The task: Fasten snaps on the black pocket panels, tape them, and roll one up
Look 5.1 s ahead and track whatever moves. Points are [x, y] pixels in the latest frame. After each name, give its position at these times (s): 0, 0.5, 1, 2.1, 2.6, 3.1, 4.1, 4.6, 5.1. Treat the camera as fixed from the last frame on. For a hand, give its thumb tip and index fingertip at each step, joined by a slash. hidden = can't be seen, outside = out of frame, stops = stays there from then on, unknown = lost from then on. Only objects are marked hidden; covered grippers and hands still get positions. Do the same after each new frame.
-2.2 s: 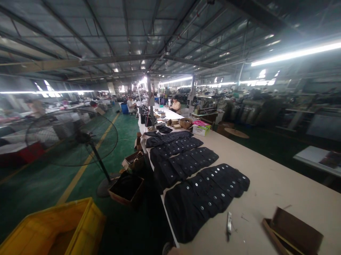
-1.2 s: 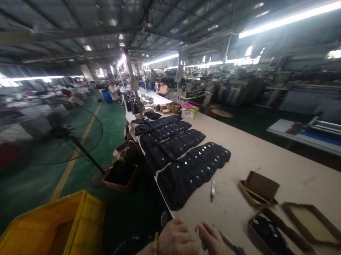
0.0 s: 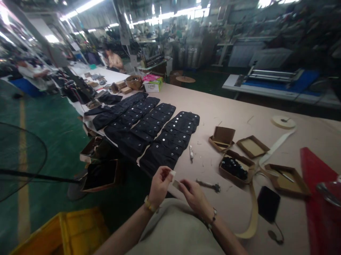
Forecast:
long cream tape strip: [254, 198] [225, 181] [225, 185] [235, 180] [234, 182] [225, 185] [228, 180] stops
small cream tape piece: [173, 174] [169, 155] stops
left hand: [172, 173]/[171, 170] [168, 153]/[168, 154] [173, 154]/[173, 152] [158, 146]/[157, 146] [175, 164]/[178, 164] [176, 164]/[177, 166] [176, 166]/[179, 159] [176, 164]/[176, 162] [174, 167]/[176, 168]
right hand: [179, 182]/[178, 188] [167, 167]/[166, 172] [177, 167]/[176, 173] [178, 165]/[180, 164] [175, 165]/[175, 169] [182, 165]/[179, 167] [177, 167]/[173, 165] [177, 166]/[175, 165] [177, 168]/[176, 173]

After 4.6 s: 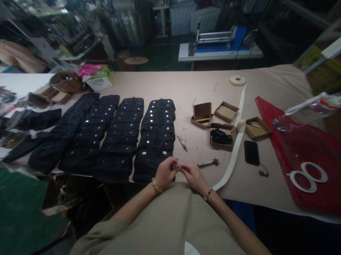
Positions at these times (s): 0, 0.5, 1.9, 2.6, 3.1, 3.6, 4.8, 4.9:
long cream tape strip: [233, 160] [234, 160] [230, 154] [230, 155] [234, 155] [259, 159] [227, 149] [227, 149]
left hand: [179, 168]/[178, 165] [177, 171]/[181, 171] [152, 137]/[150, 135] [157, 146]/[151, 138] [165, 151]/[163, 143] [218, 184]/[218, 178] [181, 165]/[176, 155] [179, 165]/[175, 155]
right hand: [180, 168]/[177, 168] [181, 171]/[182, 175] [187, 167]/[187, 170] [190, 171]/[188, 170] [202, 169]/[203, 171] [219, 185]/[215, 187] [180, 162]/[182, 168] [178, 164]/[180, 168]

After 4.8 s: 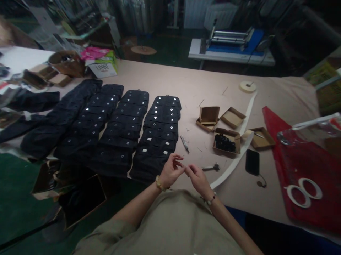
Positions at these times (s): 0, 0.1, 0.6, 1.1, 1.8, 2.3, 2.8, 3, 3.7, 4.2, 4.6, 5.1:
long cream tape strip: [237, 159] [236, 160] [236, 160] [237, 152] [235, 148] [244, 150] [256, 152] [257, 153] [243, 158] [236, 158] [238, 151] [241, 147]
left hand: [185, 168]/[181, 158] [183, 168]/[180, 158] [183, 172]/[188, 169] [168, 134]/[165, 130] [149, 131]/[149, 130] [159, 134]/[155, 129] [209, 160]/[205, 157] [209, 161]/[206, 162] [192, 158]/[191, 155] [190, 161]/[192, 155] [187, 148]/[186, 145] [172, 127]/[171, 124]
right hand: [185, 166]/[186, 172] [183, 167]/[183, 171] [187, 167]/[189, 171] [194, 158]/[195, 163] [188, 157]/[189, 162] [198, 162]/[197, 164] [208, 160]/[208, 165] [208, 161]/[205, 164] [196, 156]/[196, 162] [192, 161]/[191, 166] [201, 155]/[202, 160] [203, 157]/[203, 163]

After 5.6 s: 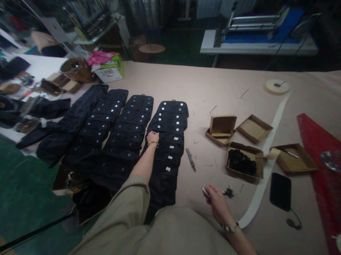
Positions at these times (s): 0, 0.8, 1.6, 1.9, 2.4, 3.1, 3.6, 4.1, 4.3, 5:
long cream tape strip: [263, 183] [259, 187] [262, 205] [263, 207] [261, 207] [267, 197] [259, 182] [259, 183] [256, 179] [256, 191]
right hand: [204, 186]/[204, 190] [204, 192]/[204, 191] [197, 195]/[199, 200] [198, 197]/[197, 200] [204, 194]/[208, 202] [200, 191]/[202, 199] [205, 183]/[203, 188] [209, 181]/[207, 183] [206, 182]/[206, 181] [196, 178]/[194, 184]

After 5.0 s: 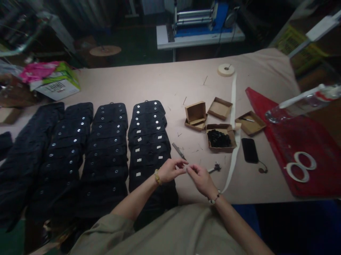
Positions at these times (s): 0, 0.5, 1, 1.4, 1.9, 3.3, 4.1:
long cream tape strip: [234, 158] [233, 161] [236, 163] [236, 154] [230, 147] [228, 148] [229, 151]
left hand: [188, 171]/[189, 165] [188, 176]/[189, 178] [190, 174]/[190, 164] [190, 174]/[194, 172] [157, 120]/[152, 117] [138, 124]/[138, 124] [164, 124]/[159, 117]
right hand: [187, 167]/[188, 172] [194, 169]/[197, 177] [190, 171]/[189, 175] [191, 167]/[193, 172] [196, 158]/[198, 165] [192, 160]/[193, 166] [194, 167]/[193, 167]

